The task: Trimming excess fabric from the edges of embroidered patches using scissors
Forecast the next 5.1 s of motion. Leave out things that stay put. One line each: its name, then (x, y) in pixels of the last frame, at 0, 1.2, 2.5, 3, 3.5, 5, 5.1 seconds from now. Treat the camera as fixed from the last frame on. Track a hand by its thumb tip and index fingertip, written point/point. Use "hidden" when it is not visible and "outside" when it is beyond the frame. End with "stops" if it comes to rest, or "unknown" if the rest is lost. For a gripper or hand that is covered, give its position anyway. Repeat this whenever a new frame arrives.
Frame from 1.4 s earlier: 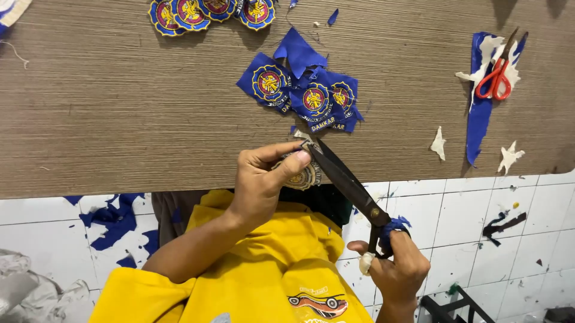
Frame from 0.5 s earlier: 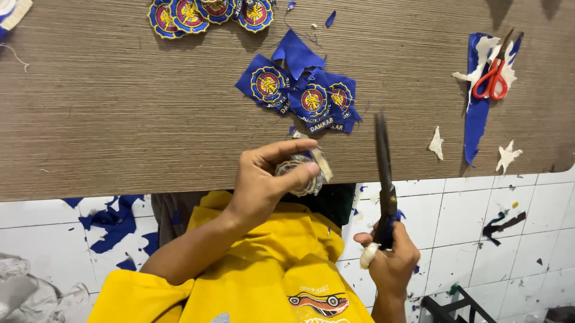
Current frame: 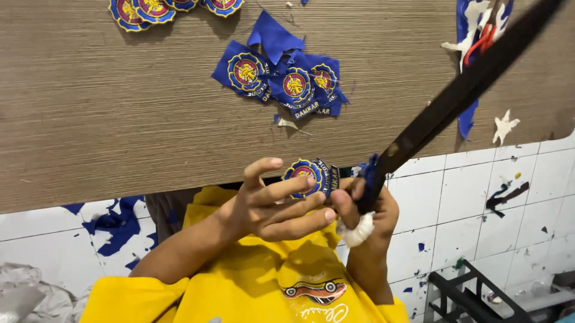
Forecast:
large black tailor scissors: (400, 145) (332, 194) (331, 198) (331, 196) (329, 200) (327, 193) (327, 193)
trimmed embroidered emblem patch: (308, 179) (287, 144) (287, 149) (285, 147) (286, 147) (293, 156) (293, 156)
left hand: (319, 211)/(330, 214) (302, 150)/(289, 140) (304, 157)/(287, 135) (302, 156)/(286, 132) (300, 153)/(285, 132) (308, 167)/(296, 141) (308, 167)/(296, 141)
right hand: (336, 195)/(356, 201) (346, 257)/(328, 243) (338, 261)/(335, 251) (339, 258)/(336, 248) (341, 256)/(329, 252) (345, 258)/(330, 242) (344, 258)/(330, 243)

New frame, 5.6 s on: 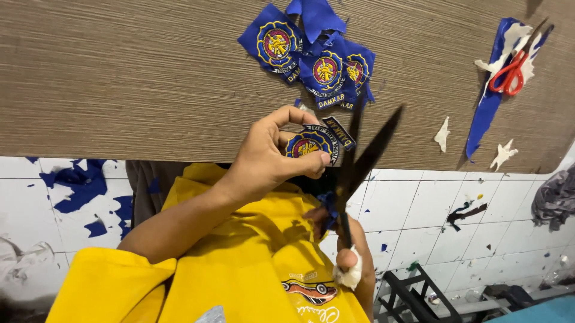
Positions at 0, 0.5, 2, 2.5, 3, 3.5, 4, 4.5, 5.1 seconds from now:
large black tailor scissors: (345, 187) (437, 146) (445, 129) (391, 193) (382, 191) (383, 192) (399, 191) (388, 190) (383, 187)
trimmed embroidered emblem patch: (313, 147) (318, 156) (327, 151) (320, 111) (321, 114) (318, 114) (308, 135) (301, 144) (302, 140)
left hand: (328, 160)/(314, 130) (329, 169)/(325, 157) (316, 157)/(319, 149) (302, 128)/(306, 108) (305, 134)/(310, 107) (299, 132)/(308, 114) (295, 142)/(311, 121) (302, 143)/(310, 150) (297, 133)/(303, 147)
right hand: (356, 261)/(314, 220) (357, 192)/(365, 187) (359, 155)/(367, 160) (360, 222)/(397, 223) (354, 221)/(400, 233) (358, 221)/(403, 237) (371, 212)/(417, 234) (364, 207)/(408, 236) (359, 210)/(399, 232)

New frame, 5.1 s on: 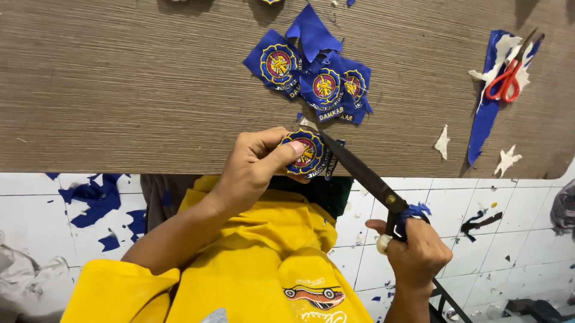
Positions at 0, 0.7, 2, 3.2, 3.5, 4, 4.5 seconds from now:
large black tailor scissors: (387, 196) (390, 193) (397, 179) (485, 135) (392, 169) (387, 185) (386, 181)
trimmed embroidered emblem patch: (305, 153) (309, 149) outside stops
embroidered patch on blue fabric: (278, 64) (278, 64) (280, 63) (324, 94) (323, 88) stops
left hand: (300, 146)/(307, 159) (303, 150)/(315, 144) (284, 72)/(269, 37) (322, 95)/(316, 88) (327, 92)/(324, 61) (327, 91)/(324, 71) (326, 89)/(323, 71)
right hand: (365, 219)/(405, 240) (370, 217)/(413, 236) (359, 214)/(360, 202) (427, 154)/(417, 165) (373, 223)/(378, 218) (360, 212)/(391, 232) (362, 206)/(393, 229)

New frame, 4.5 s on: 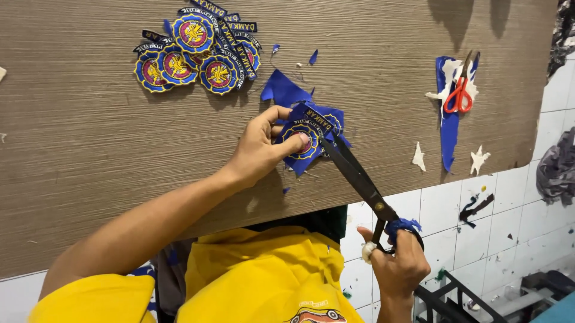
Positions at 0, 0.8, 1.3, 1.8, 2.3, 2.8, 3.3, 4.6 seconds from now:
large black tailor scissors: (376, 202) (382, 199) (352, 195) (389, 157) (392, 150) (413, 162) (395, 202) (396, 221)
embroidered patch on blue fabric: (302, 139) (304, 145) (317, 162) (322, 182) (323, 183) (316, 172) (311, 147) (311, 144)
left hand: (306, 139)/(301, 122) (310, 148)/(309, 135) (307, 168)/(311, 165) (318, 191)/(318, 201) (311, 190)/(324, 176) (314, 174)/(310, 175) (318, 167)/(317, 140) (313, 162)/(318, 136)
right hand: (360, 230)/(392, 246) (361, 238)/(367, 231) (336, 235)/(338, 233) (332, 200)/(345, 203) (335, 186)/(347, 192) (345, 179)/(359, 190) (368, 245)/(368, 238) (386, 249)/(420, 266)

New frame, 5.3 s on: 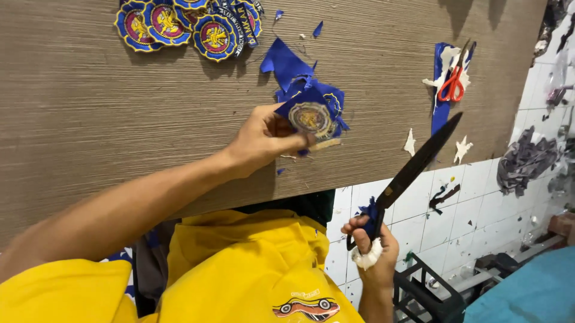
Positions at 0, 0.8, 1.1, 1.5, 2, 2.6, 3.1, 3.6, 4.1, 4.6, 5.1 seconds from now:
large black tailor scissors: (393, 189) (327, 208) (319, 208) (325, 201) (324, 203) (325, 198) (324, 196) (324, 194) (333, 209) (334, 201) (327, 204)
embroidered patch on blue fabric: (311, 118) (331, 137) (338, 148) (350, 139) (329, 130) (332, 138) (332, 136) (331, 132) (334, 133) (342, 129) (336, 138)
left hand: (313, 143)/(312, 128) (312, 130)/(318, 114) (316, 139)/(313, 104) (319, 155)/(314, 152) (319, 156)/(308, 160) (319, 164)/(306, 169) (319, 163)/(306, 169) (317, 162)/(312, 167) (309, 145)/(293, 145) (320, 148)/(310, 149) (312, 141)/(294, 153)
right hand: (358, 232)/(358, 224) (331, 267)/(317, 258) (322, 264)/(310, 257) (324, 257)/(314, 250) (337, 261)/(315, 254) (335, 260)/(317, 251) (327, 256)/(315, 249) (322, 250)/(315, 248) (345, 267)/(322, 257) (330, 260)/(325, 251) (319, 254)/(323, 248)

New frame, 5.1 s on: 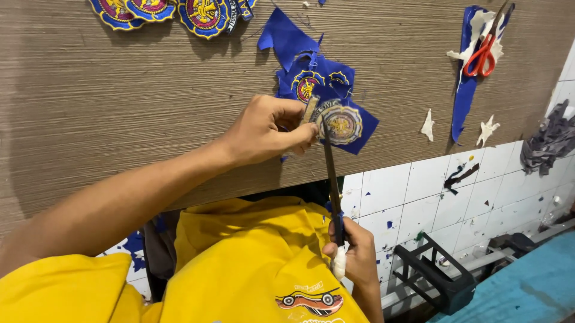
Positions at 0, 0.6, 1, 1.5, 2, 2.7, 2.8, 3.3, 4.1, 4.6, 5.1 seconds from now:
large black tailor scissors: (334, 193) (335, 190) (332, 190) (331, 185) (332, 185) (331, 185) (330, 183) (337, 184) (335, 177) stops
embroidered patch on blue fabric: (342, 125) (344, 121) (343, 119) (347, 124) (350, 126) (348, 125) (347, 121) (339, 113) (323, 123) (325, 118) (323, 117)
left hand: (315, 128)/(296, 143) (318, 127)/(298, 142) (321, 132)/(296, 145) (322, 134)/(302, 148) (322, 134)/(303, 148) (321, 133)/(303, 149) (321, 133)/(298, 149) (322, 141)/(302, 143) (322, 142)/(293, 127) (322, 135)/(298, 118) (321, 134)/(302, 116)
right hand: (324, 246)/(330, 238) (332, 245)/(330, 239) (349, 254)/(328, 242) (350, 246)/(330, 239) (357, 251)/(334, 239) (336, 231)/(331, 237) (330, 226)/(327, 237) (349, 252)/(326, 236) (344, 245)/(322, 229) (346, 243)/(322, 230) (323, 221)/(325, 228)

